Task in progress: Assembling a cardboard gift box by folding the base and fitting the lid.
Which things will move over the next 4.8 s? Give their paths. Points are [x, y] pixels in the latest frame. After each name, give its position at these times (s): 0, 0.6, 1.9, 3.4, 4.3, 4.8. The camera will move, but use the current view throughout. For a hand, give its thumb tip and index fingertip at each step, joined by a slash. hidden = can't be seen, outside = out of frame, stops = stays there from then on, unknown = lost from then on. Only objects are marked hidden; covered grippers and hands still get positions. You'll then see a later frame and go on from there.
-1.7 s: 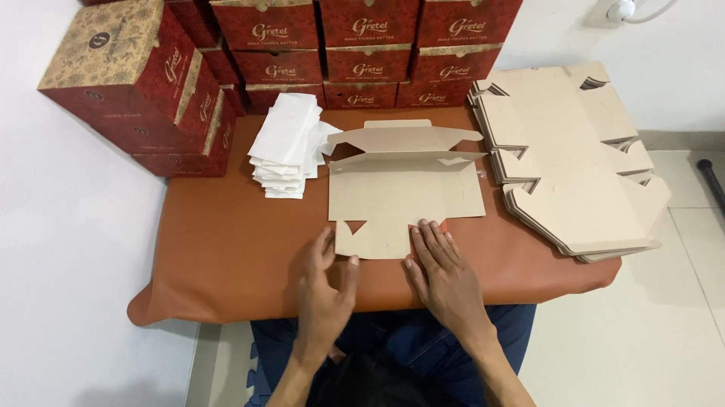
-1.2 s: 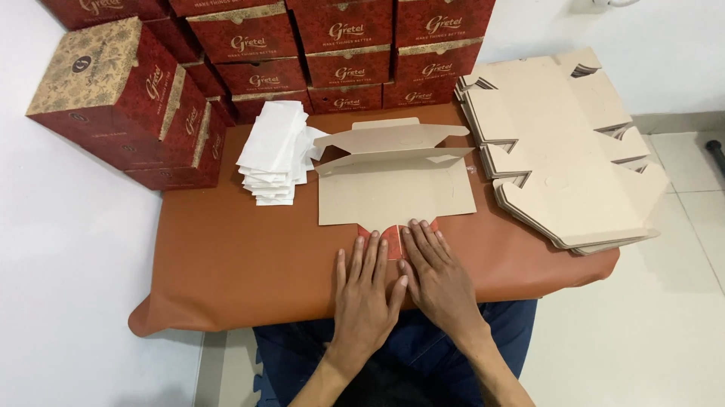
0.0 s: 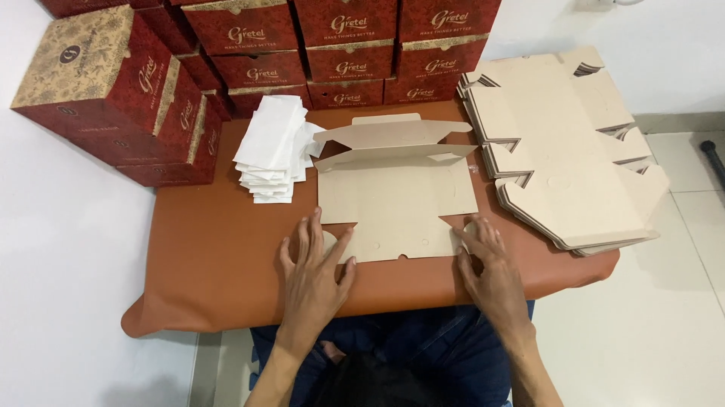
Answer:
red cardboard gift box: [395, 189] [395, 186] [392, 171] [396, 185] stops
left hand: [354, 263]/[351, 228] [371, 256]/[375, 220] [381, 207]/[385, 169] [397, 267]/[399, 239] [375, 240]/[379, 204] [376, 244]/[381, 207]
right hand: [460, 255]/[456, 231] [426, 254]/[424, 210] [402, 197]/[400, 170] [416, 244]/[418, 241] [438, 165]/[433, 147] [429, 189]/[437, 146]

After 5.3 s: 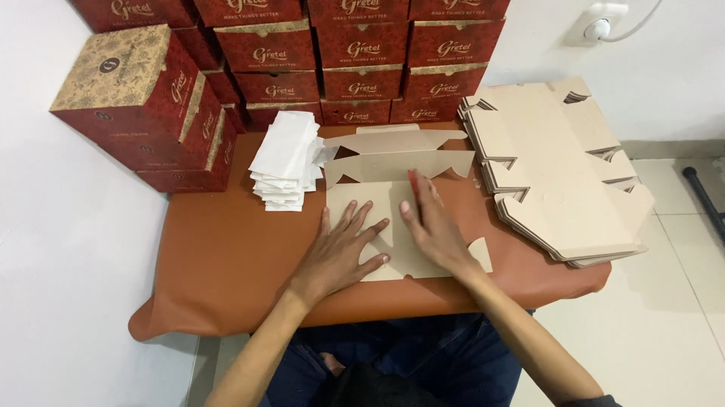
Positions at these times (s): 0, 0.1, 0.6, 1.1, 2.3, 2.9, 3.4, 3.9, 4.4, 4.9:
red cardboard gift box: [392, 205] [389, 204] [392, 204] [394, 204] [396, 203] [395, 207] [395, 208] [394, 210] [424, 200] [422, 185]
left hand: [384, 258]/[388, 223] [384, 257]/[386, 223] [351, 205]/[355, 181] [337, 197]/[344, 174] [412, 236]/[385, 202] [374, 233]/[350, 207] [366, 236]/[355, 224] [360, 235]/[346, 208] [372, 191]/[361, 186] [387, 160]/[379, 139]
right hand: [399, 200]/[414, 167] [387, 213]/[406, 182] [381, 221]/[403, 191] [380, 224]/[402, 192] [410, 221]/[403, 193] [428, 209]/[417, 171] [462, 167]/[471, 143] [463, 139]/[450, 147] [522, 207]/[512, 197] [505, 244]/[511, 213]

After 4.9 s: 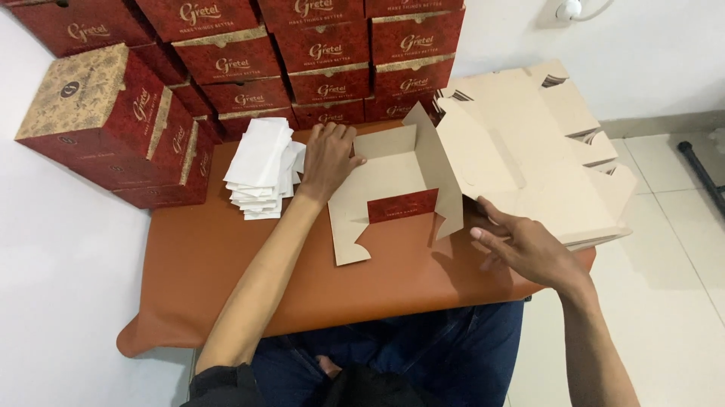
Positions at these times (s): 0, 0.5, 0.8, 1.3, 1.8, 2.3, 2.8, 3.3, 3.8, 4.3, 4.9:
red cardboard gift box: [399, 181] [386, 180] [386, 178] [384, 174] [387, 169] stops
left hand: [361, 158]/[351, 138] [316, 209]/[337, 190] [319, 257]/[334, 243] [348, 219]/[352, 211] [364, 207]/[369, 193] [376, 206]/[380, 201] [380, 210]/[377, 205] stops
right hand: [476, 235]/[484, 203] [419, 214]/[415, 185] [400, 208]/[394, 207] [395, 206]/[388, 204] [399, 206]/[392, 206] [399, 208]/[392, 208] [401, 207]/[387, 189] [439, 226]/[440, 223] [417, 201]/[420, 191] [407, 207]/[403, 203] [404, 212]/[406, 206]

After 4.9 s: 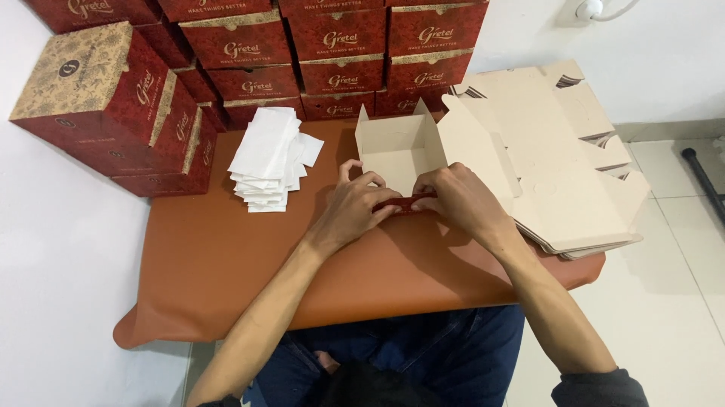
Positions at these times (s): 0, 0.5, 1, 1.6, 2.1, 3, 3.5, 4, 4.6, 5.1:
red cardboard gift box: [408, 159] [406, 159] [406, 157] [406, 156] [404, 164] [390, 182] [377, 199] [387, 202] [377, 175] [384, 170]
left hand: [392, 207]/[396, 200] [393, 207]/[395, 199] [393, 208]/[395, 200] [395, 209]/[394, 200] [383, 198]/[385, 187] [337, 224]/[343, 218] [371, 264]/[371, 261] [330, 235]/[366, 208] [366, 208]/[364, 212] [377, 205]/[387, 189]
right hand: [419, 206]/[421, 201] [416, 211]/[421, 200] [418, 200]/[422, 204] [407, 202]/[409, 193] [411, 225]/[403, 220] [422, 228]/[417, 221] [392, 264]/[388, 249] [417, 265]/[428, 246] [422, 227]/[420, 196] [415, 209]/[424, 199]

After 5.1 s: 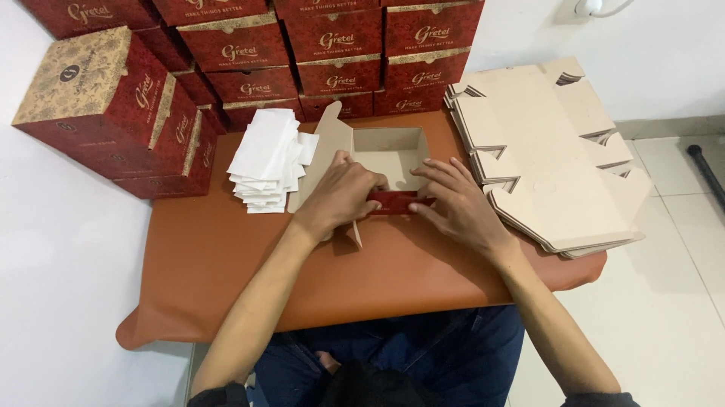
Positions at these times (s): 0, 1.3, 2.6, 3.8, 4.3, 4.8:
left hand: [373, 207]/[383, 191] [346, 199]/[379, 192] [377, 205]/[384, 197] [384, 208]/[384, 204] [381, 205]/[380, 202] [376, 221]/[383, 225]
right hand: [411, 210]/[420, 200] [407, 208]/[411, 194] [405, 211]/[408, 198] [400, 207]/[407, 196] [403, 200]/[395, 197] [429, 169]/[425, 160]

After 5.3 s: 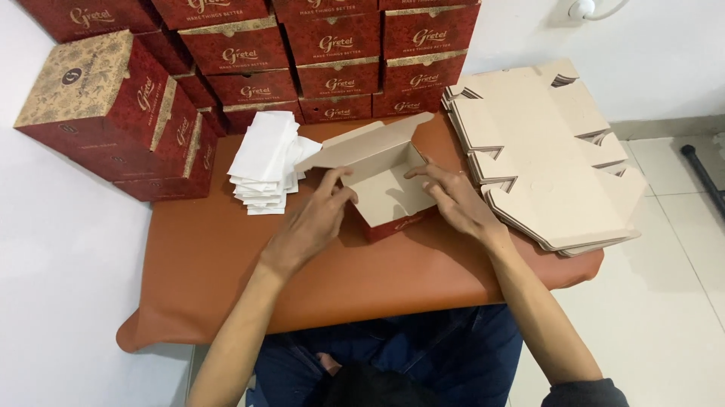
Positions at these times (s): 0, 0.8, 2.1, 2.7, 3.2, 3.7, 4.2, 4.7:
red cardboard gift box: [385, 187] [388, 179] [388, 180] [388, 180] [388, 177] [386, 184] [384, 156] [386, 162]
white folded paper napkin: [262, 146] [258, 142] [303, 134] [376, 159] stops
left hand: [340, 205]/[351, 206] [288, 157]/[282, 135] [310, 136]/[292, 108] [352, 147]/[343, 130] [319, 129]/[317, 130] [316, 144]/[302, 106] [327, 143]/[317, 109] [332, 151]/[334, 111]
right hand: [428, 186]/[404, 173] [418, 168]/[418, 152] [379, 123]/[382, 119] [424, 150]/[443, 139] [451, 108]/[442, 113] [454, 131]/[454, 100] [436, 143]/[433, 100] [428, 141]/[427, 104]

